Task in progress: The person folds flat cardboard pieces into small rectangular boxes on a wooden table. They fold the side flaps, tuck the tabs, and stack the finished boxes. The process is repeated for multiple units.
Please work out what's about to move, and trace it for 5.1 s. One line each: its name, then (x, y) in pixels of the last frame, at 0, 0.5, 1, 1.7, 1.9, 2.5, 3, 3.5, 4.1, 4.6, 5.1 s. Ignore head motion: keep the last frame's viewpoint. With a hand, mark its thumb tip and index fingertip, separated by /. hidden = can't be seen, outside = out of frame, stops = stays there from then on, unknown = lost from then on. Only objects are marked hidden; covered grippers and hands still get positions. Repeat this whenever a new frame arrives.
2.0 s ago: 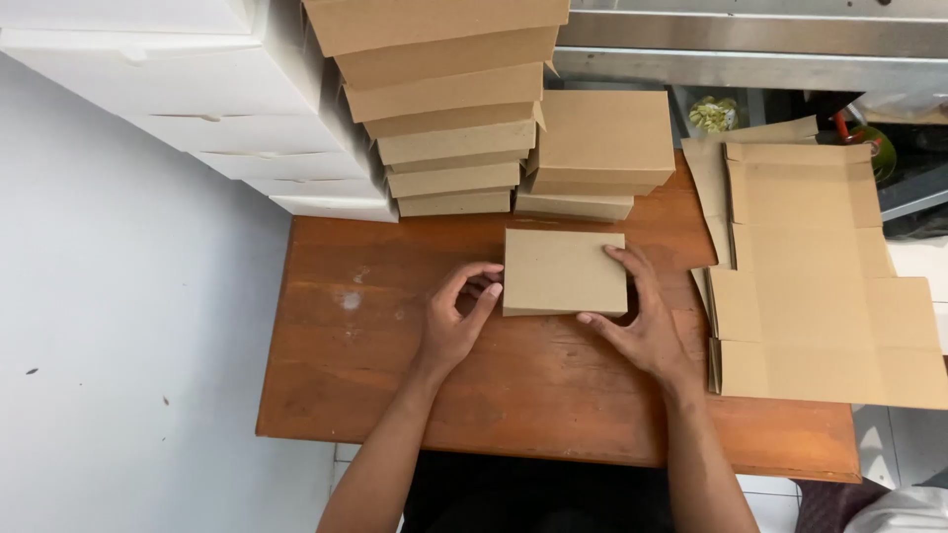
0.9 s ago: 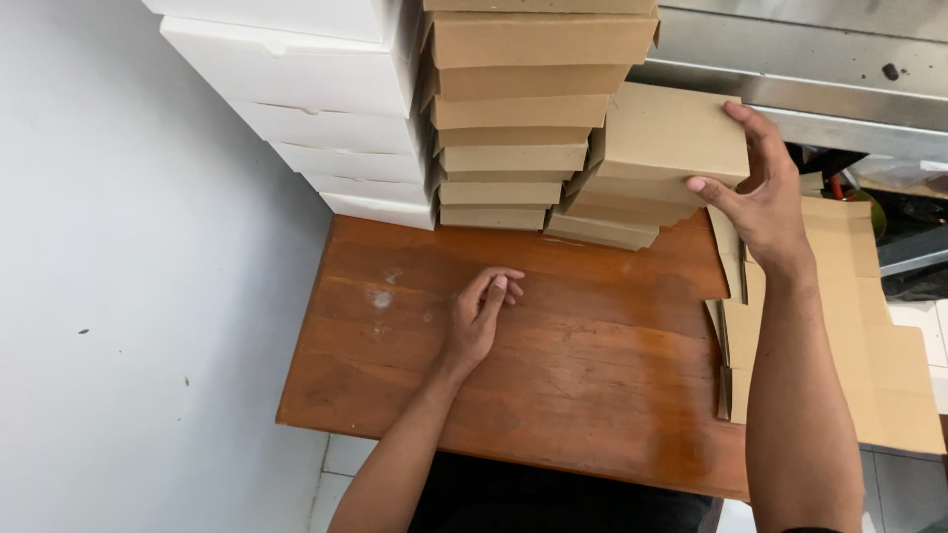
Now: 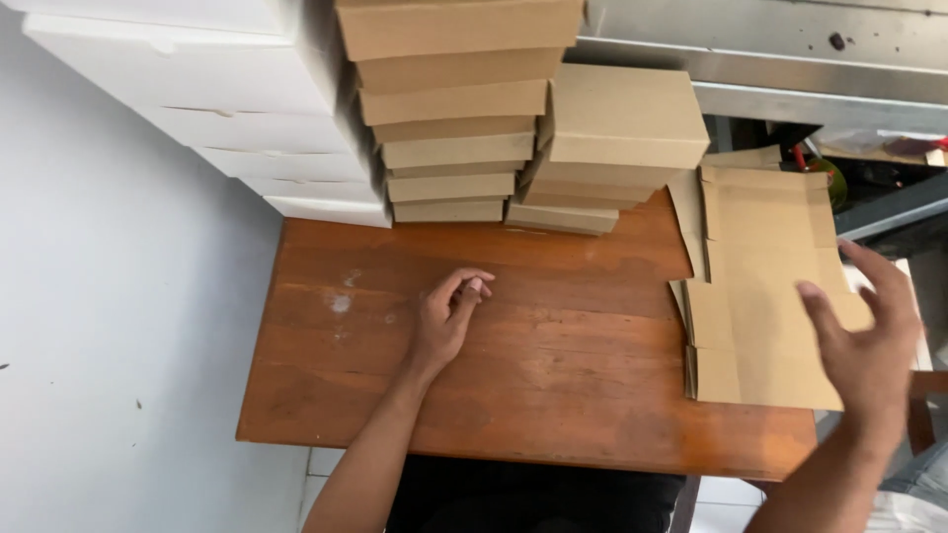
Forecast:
small folded cardboard box: (625, 114) (622, 115) (635, 132) (546, 328) (548, 325) (544, 322) (544, 322) (547, 324) (543, 321) (543, 323) (667, 159)
left hand: (476, 281)/(492, 282) (471, 279)/(485, 278) (474, 279)/(490, 279) (538, 368)/(529, 301) (536, 373)/(530, 305) (526, 366)/(508, 309) (519, 355)/(520, 305) (522, 363)/(517, 309) (511, 366)/(515, 321) (521, 392)/(516, 306) (471, 342)/(483, 292)
right hand: (804, 286)/(844, 247) (635, 189)/(681, 101) (663, 173)/(705, 141) (575, 367)/(593, 334) (566, 408)/(584, 330) (590, 361)/(603, 314) (578, 357)/(586, 317) (572, 365)/(587, 322) (570, 362)/(581, 317) (572, 371)/(583, 322) (680, 229)/(733, 166)

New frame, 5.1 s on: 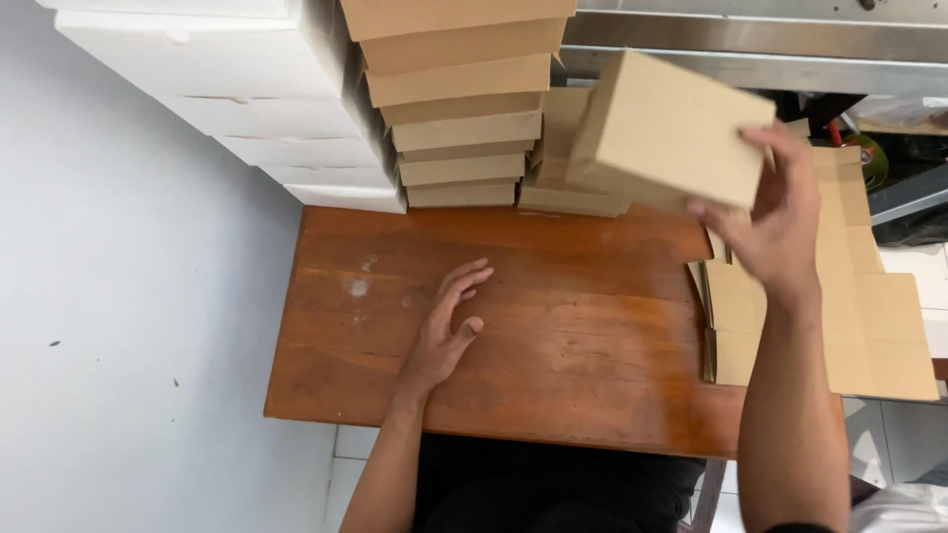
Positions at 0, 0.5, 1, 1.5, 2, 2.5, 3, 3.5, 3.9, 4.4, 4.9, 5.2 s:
small folded cardboard box: (678, 133) (634, 101) (626, 90) (634, 81) (634, 81) (629, 91) (658, 84) (577, 302) (561, 309) (557, 298) stops
left hand: (479, 320)/(492, 273) (483, 315)/(498, 283) (484, 313)/(501, 289) (487, 308)/(504, 290) (499, 310)/(510, 293) (494, 311)/(506, 296) (497, 315)/(506, 298) (511, 357)/(500, 274) (525, 351)/(526, 305) (508, 330)/(499, 272) (507, 330)/(498, 275) (522, 336)/(503, 270)
right hand: (692, 205)/(746, 136) (663, 154)/(691, 73) (651, 143)/(691, 59) (848, 247)/(896, 216) (790, 221)/(826, 175) (639, 155)/(686, 83) (654, 147)/(729, 103) (601, 346)/(625, 311) (579, 349)/(591, 311) (587, 338)/(596, 297) (593, 338)/(592, 304) (584, 346)/(595, 297)

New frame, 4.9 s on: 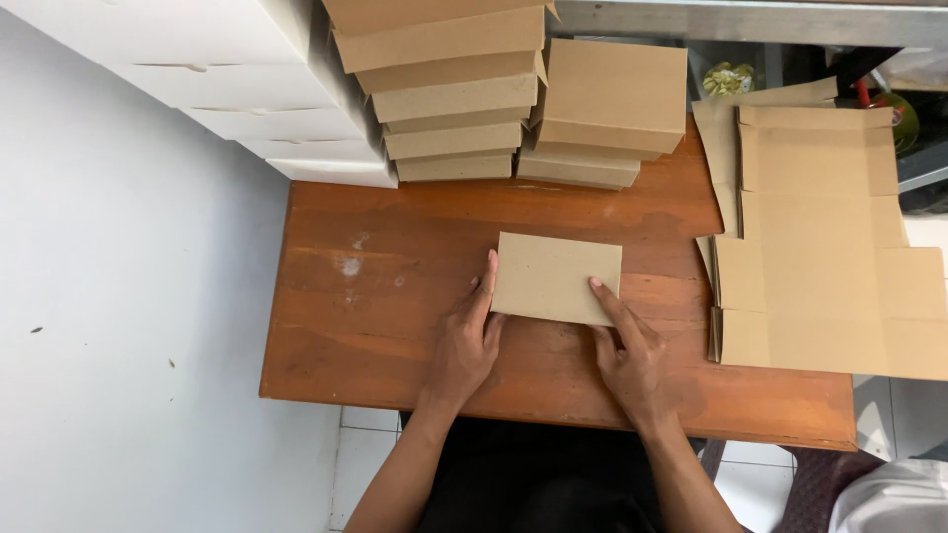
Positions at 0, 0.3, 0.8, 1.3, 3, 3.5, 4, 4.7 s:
small folded cardboard box: (555, 278) (559, 282) (592, 263) (638, 60) stops
flat die-cut cardboard sheet: (822, 241) (822, 241) (822, 241) (822, 241) (821, 247) (760, 330) (674, 446) (574, 259)
left hand: (503, 312)/(493, 255) (518, 320)/(498, 250) (495, 335)/(464, 218) (480, 295)/(480, 240) (495, 287)/(508, 269) (500, 291)/(510, 267) (541, 363)/(573, 343) (507, 235)/(459, 175)
right hand: (593, 320)/(593, 285) (584, 328)/(596, 278) (635, 321)/(645, 268) (680, 117)/(709, 43) (945, 283)/outside unknown

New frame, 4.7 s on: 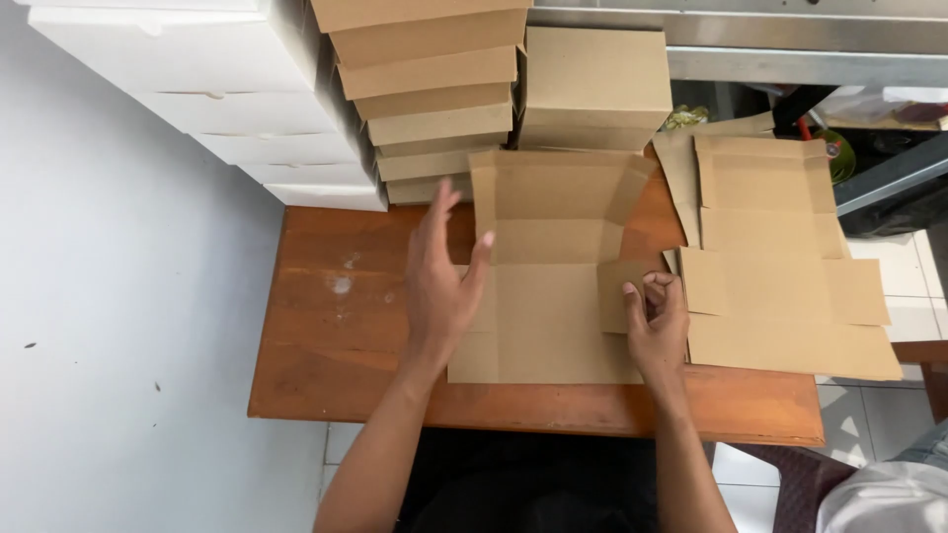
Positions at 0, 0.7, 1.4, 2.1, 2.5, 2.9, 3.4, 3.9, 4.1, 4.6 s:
flat die-cut cardboard sheet: (551, 266) (544, 265) (538, 265) (540, 264) (542, 267) (533, 295) (543, 303) stops
left hand: (488, 237)/(445, 186) (474, 359)/(440, 321) (528, 383)/(528, 364) (488, 365)/(478, 334) (519, 409)/(517, 354) (506, 427)/(513, 389) (484, 351)/(497, 326) (507, 368)/(519, 328) (507, 372)/(521, 331) (453, 366)/(450, 323)
right hand: (632, 286)/(642, 287) (613, 369)/(649, 340) (554, 379)/(564, 359) (596, 371)/(616, 338) (560, 405)/(566, 358) (572, 425)/(571, 387) (579, 355)/(582, 338) (581, 400)/(587, 350) (590, 394)/(604, 351) (550, 390)/(548, 345)

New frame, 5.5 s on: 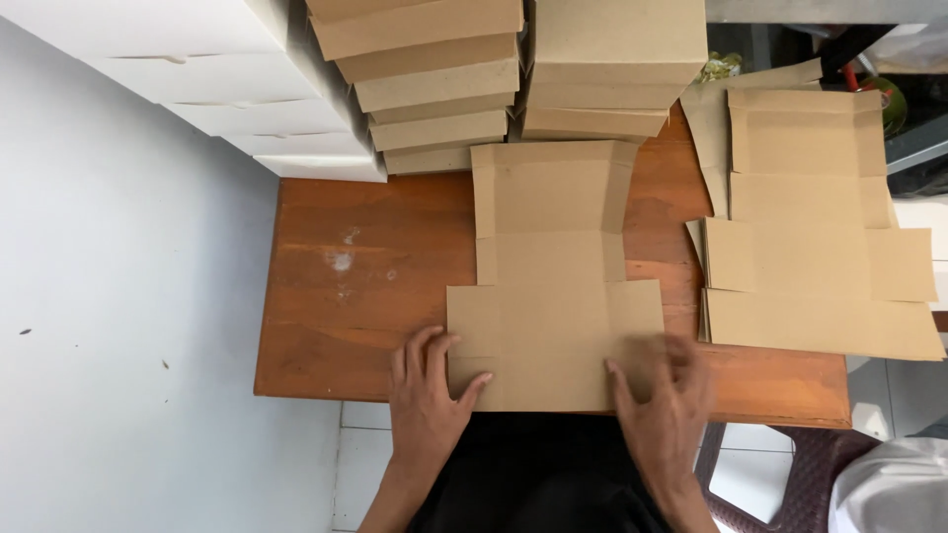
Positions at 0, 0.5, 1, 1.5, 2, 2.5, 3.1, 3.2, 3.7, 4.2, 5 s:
flat die-cut cardboard sheet: (552, 281) (548, 274) (550, 270) (547, 269) (550, 264) (548, 282) (550, 288) (555, 288) (558, 287) (553, 319) (556, 311)
left hand: (489, 371)/(461, 339) (508, 373)/(516, 335) (529, 356)/(535, 330) (536, 348)/(517, 280) (471, 331)/(498, 302) (488, 416)/(510, 352) (502, 353)/(520, 317) (515, 358)/(529, 314) (491, 364)/(526, 356) (470, 387)/(480, 382) (460, 365)/(468, 342)
right hand: (609, 366)/(635, 343) (575, 368)/(586, 334) (554, 331)/(567, 281) (540, 338)/(567, 278) (626, 321)/(634, 295) (591, 413)/(570, 361) (554, 369)/(540, 330) (548, 383)/(535, 336) (641, 372)/(646, 350) (670, 411)/(680, 397) (641, 369)/(643, 357)

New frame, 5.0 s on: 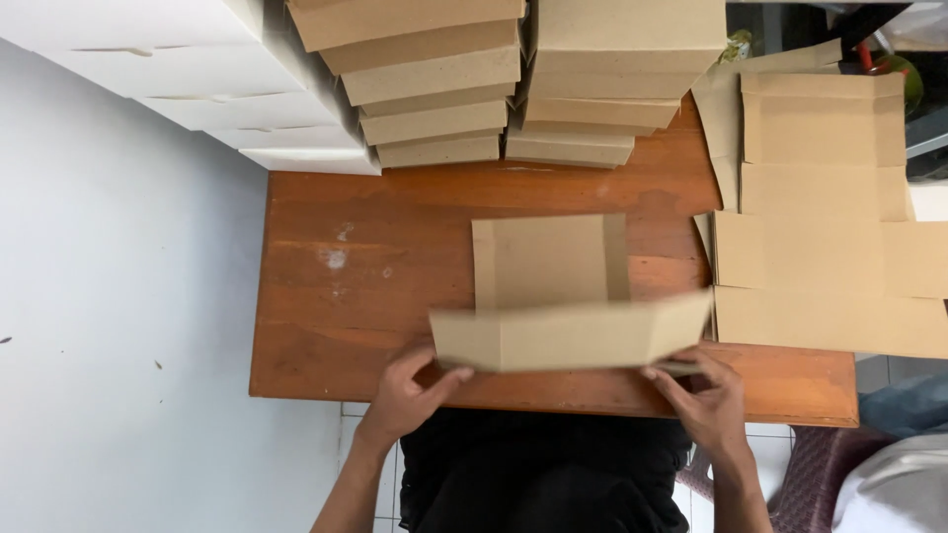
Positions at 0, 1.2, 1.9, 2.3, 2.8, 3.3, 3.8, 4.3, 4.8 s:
flat die-cut cardboard sheet: (560, 314) (558, 298) (559, 305) (547, 328) stops
left hand: (461, 372)/(469, 347) (559, 370)/(567, 321) (470, 332)/(418, 285) (446, 356)/(456, 383) (458, 386)/(485, 376) (493, 317)/(463, 279) (516, 336)/(524, 309) (511, 342)/(526, 306) (487, 303)/(438, 253)
right hand: (647, 372)/(649, 360) (589, 360)/(592, 311) (592, 362)/(672, 319) (652, 362)/(660, 360) (675, 396)/(626, 379) (608, 315)/(629, 298) (565, 346)/(575, 308) (565, 373)/(558, 342) (593, 312)/(605, 280)

